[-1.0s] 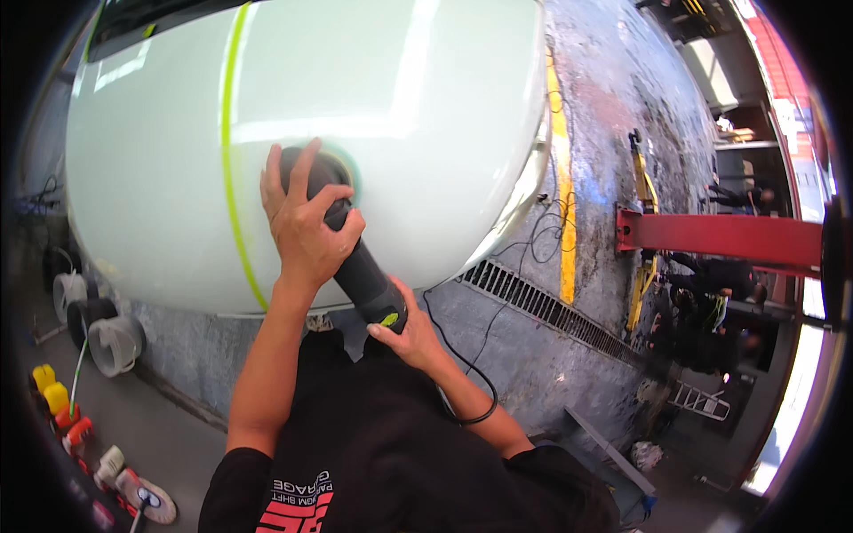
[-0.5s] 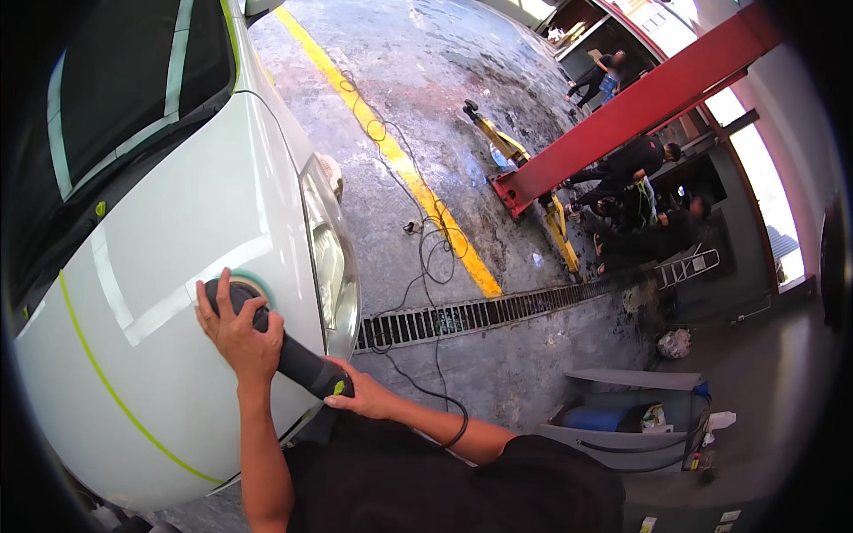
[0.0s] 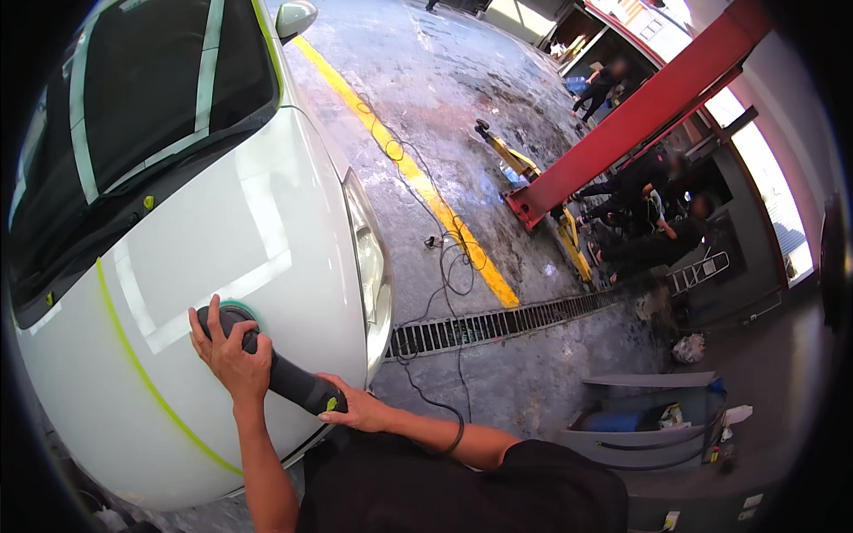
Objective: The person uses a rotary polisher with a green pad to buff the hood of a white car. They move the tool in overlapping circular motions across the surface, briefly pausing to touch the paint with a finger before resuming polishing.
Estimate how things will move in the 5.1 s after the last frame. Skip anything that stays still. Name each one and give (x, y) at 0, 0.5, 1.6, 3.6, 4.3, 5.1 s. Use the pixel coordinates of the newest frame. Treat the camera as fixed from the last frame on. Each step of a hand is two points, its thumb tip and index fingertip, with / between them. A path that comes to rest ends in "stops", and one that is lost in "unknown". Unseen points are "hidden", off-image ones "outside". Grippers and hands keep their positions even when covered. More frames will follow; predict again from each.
black rotary polisher with green pad: (271, 365) (195, 411) (302, 287) (310, 300) (195, 398) (294, 346)
left hand: (251, 337)/(249, 331) (162, 386)/(160, 379) (306, 261)/(301, 259) (316, 261)/(308, 259) (172, 367)/(168, 360) (281, 311)/(279, 305)
right hand: (319, 417)/(316, 373) (251, 450)/(240, 401) (339, 361)/(345, 323) (354, 356)/(361, 319) (260, 443)/(249, 397) (345, 399)/(342, 357)

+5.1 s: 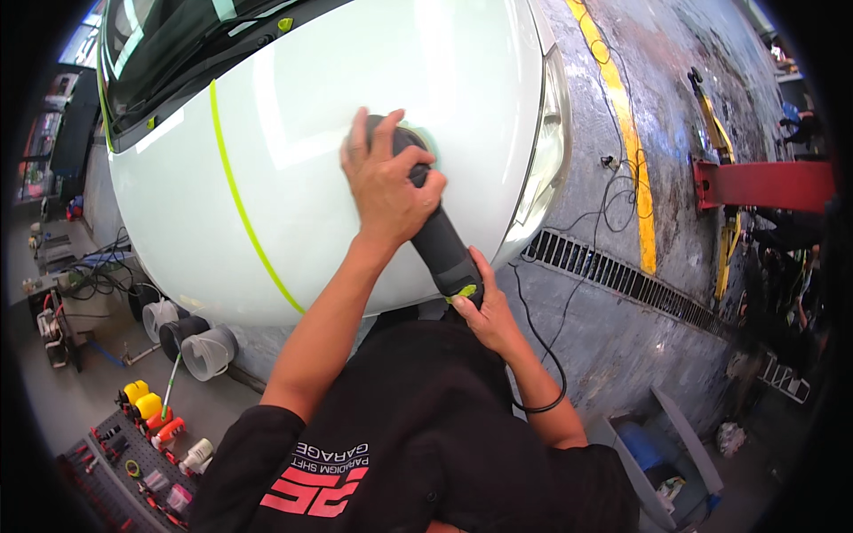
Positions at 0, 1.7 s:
black rotary polisher with green pad: (424, 216) (274, 281)
left hand: (425, 172)/(425, 164) (292, 285)/(297, 280)
right hand: (452, 297)/(474, 247) (323, 340)/(337, 286)

